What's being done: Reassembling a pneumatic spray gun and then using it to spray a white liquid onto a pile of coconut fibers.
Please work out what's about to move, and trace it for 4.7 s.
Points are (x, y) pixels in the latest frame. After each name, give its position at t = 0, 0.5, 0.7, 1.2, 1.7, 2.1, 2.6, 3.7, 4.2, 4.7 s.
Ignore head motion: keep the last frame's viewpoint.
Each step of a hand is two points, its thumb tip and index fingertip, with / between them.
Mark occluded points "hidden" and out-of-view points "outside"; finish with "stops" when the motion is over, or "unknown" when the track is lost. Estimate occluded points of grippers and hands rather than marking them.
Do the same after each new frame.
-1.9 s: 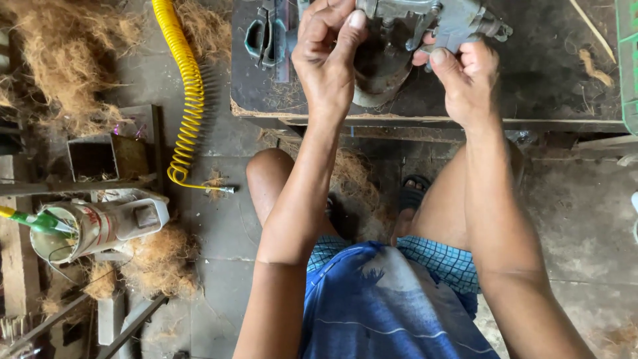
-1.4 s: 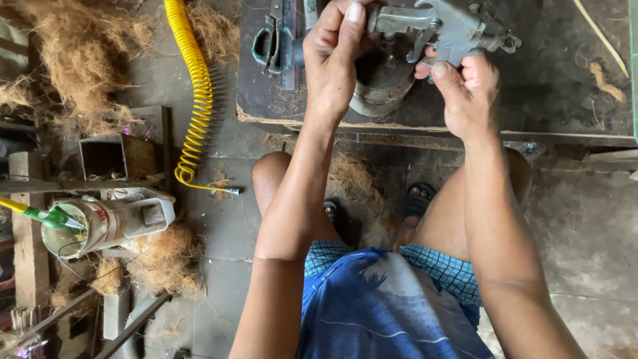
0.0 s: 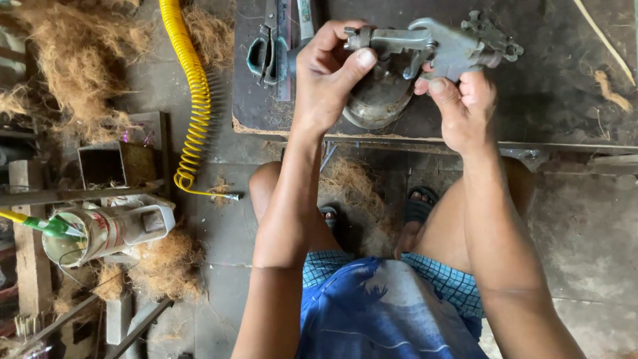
metal spray gun with cup: (411, 56) (416, 55) (414, 41) outside hidden outside (100, 271) (35, 348) hidden hidden
yellow coiled air hose: (198, 88) (198, 88) (198, 88) (198, 88) (198, 88) (198, 88) (198, 88) (103, 92) outside hidden
left hand: (369, 54)/(366, 31) (373, 53)/(374, 28) (360, 37)/outside unknown
right hand: (436, 80)/(431, 70) (440, 80)/(431, 79) (448, 63)/(439, 63) outside unknown

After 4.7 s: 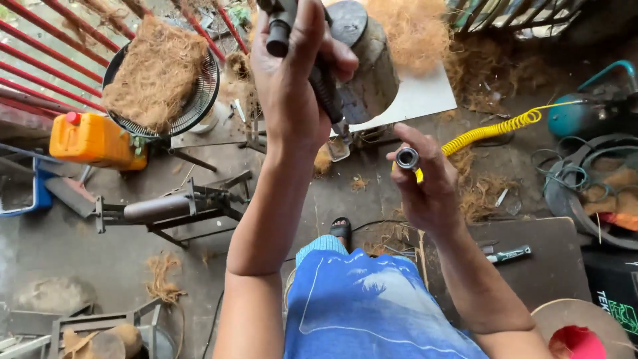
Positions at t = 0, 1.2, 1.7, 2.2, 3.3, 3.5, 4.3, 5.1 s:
metal spray gun with cup: (334, 55) outside outside outside (484, 26) (488, 56) (492, 47) (491, 43)
yellow coiled air hose: (478, 134) (501, 96) (520, 88) (515, 88) (491, 146) (484, 151) (486, 138) (486, 138)
left hand: (315, 16)/(306, 20) outside outside outside (530, 29)/(503, 37) (481, 59)/(468, 48) (441, 97)/(425, 94) (449, 86)/(433, 83)
right hand: (397, 172)/(399, 133) (512, 3)/(483, 15) (524, 22)/(524, 4) (487, 61)/(496, 41) (486, 57)/(500, 60) (486, 59)/(498, 73) (492, 42)/(500, 50) (493, 38)/(498, 47)

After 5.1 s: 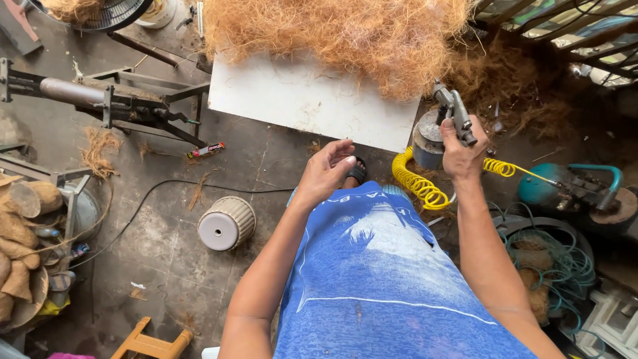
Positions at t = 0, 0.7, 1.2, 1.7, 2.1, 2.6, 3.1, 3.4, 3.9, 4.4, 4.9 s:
metal spray gun with cup: (445, 120) (446, 126) (452, 135) (488, 160) (461, 133) (433, 131) (438, 128) (437, 131) (434, 134) (433, 134) (437, 125)
yellow coiled air hose: (421, 186) (413, 191) (414, 191) (423, 207) (402, 200) (405, 187) (402, 189) (406, 189) (404, 189) (405, 191) (397, 176)
left hand: (354, 160)/(350, 140) (369, 154)/(367, 135) (400, 144)/(398, 121) (457, 150)/(464, 130) (435, 127)/(418, 106) (381, 140)/(373, 131) (384, 142)/(380, 134) (386, 144)/(383, 137) (385, 146)/(382, 139) stops
right hand: (448, 118)/(450, 128) (452, 121)/(442, 142) (471, 139)/(459, 127) (518, 187)/(486, 168) (467, 148)/(458, 158) (437, 124)/(433, 130) (448, 126)/(438, 140) (444, 125)/(436, 147) (443, 128)/(437, 150) (438, 130)/(431, 150) (452, 132)/(439, 148)

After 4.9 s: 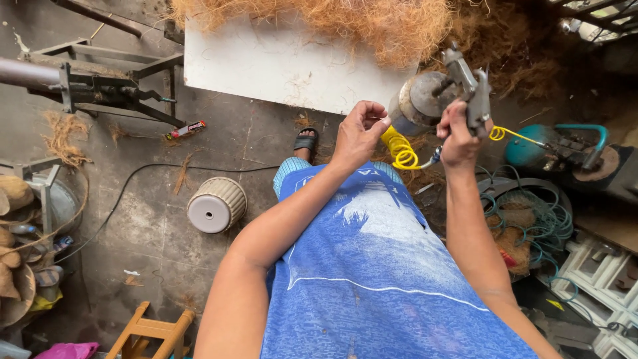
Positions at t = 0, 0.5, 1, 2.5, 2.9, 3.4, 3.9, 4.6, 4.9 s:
metal spray gun with cup: (444, 92) (440, 93) (479, 87) (477, 53) (436, 55) (410, 83) (395, 83) (398, 85) (400, 88)
yellow coiled air hose: (401, 150) (400, 158) (405, 167) (406, 151) (393, 133) (403, 157) (380, 153) (371, 154) (373, 156)
left hand: (388, 121)/(382, 111) (406, 138)/(384, 81) (431, 144)/(407, 64) (413, 122)/(394, 32) (399, 114)/(363, 23) (344, 109)/(347, 112) (361, 75)/(356, 55) (377, 61)/(361, 32) (340, 75)/(324, 58)
right hand: (461, 99)/(445, 117) (466, 100)/(461, 76) (537, 95)/(501, 76) (537, 107)/(524, 41) (458, 75)/(457, 45) (416, 79)/(417, 88) (401, 88)/(401, 85) (400, 96)/(419, 70) (414, 86)/(402, 107)

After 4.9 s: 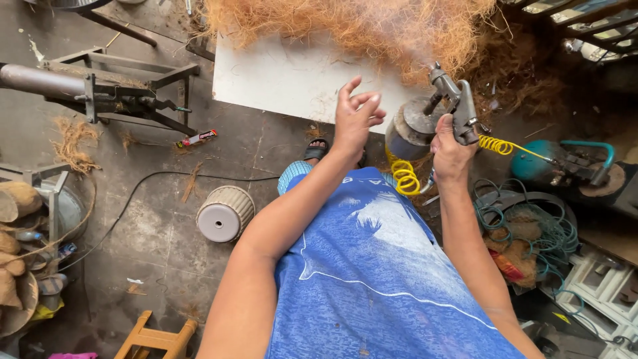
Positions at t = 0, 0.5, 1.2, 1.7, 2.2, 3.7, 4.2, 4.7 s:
metal spray gun with cup: (435, 112) (417, 96) (322, 82) (259, 68) (267, 51) (276, 40) (317, 71) (344, 89)
yellow coiled air hose: (405, 176) (403, 169) (325, 162) (258, 150) (269, 141) (281, 136) (305, 155) (321, 160)
left hand: (375, 97)/(358, 80) (317, 138)/(301, 124) (228, 158)/(214, 150) (181, 152)/(175, 146) (192, 167)/(188, 162) (187, 163)/(183, 158) (192, 155)/(189, 150) (203, 159)/(199, 153)
right hand: (449, 111)/(435, 130) (424, 91)/(422, 106) (328, 76)/(330, 84) (259, 55)/(269, 74) (264, 31)/(272, 48) (273, 20)/(281, 40) (319, 56)/(323, 73) (350, 73)/(351, 89)

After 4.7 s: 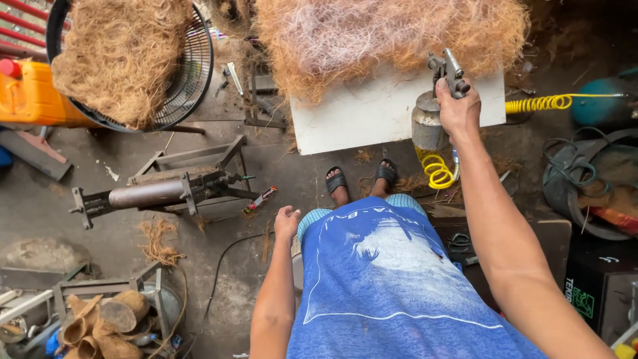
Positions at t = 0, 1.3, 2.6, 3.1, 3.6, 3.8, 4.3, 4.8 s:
metal spray gun with cup: (439, 96) (555, 65) outside (589, 129) (510, 202) (499, 219) (520, 236) (506, 259)
yellow coiled air hose: (436, 168) (542, 147) (593, 62) (538, 172) (539, 170) (540, 173) (549, 195) (548, 210)
left hand: (298, 211)/(291, 208) (372, 183)/(361, 180) (406, 195)/(393, 193) (412, 149)/(410, 164) (348, 178)/(348, 174) (343, 184)/(338, 176) (354, 178)/(347, 166) (339, 164)/(334, 152)
right hand: (441, 80)/(445, 94) (565, 52)/(560, 68) outside (614, 124)/(599, 124) (544, 227)/(532, 203) (514, 238)/(504, 219) (542, 268)/(527, 239) (527, 302)/(506, 268)

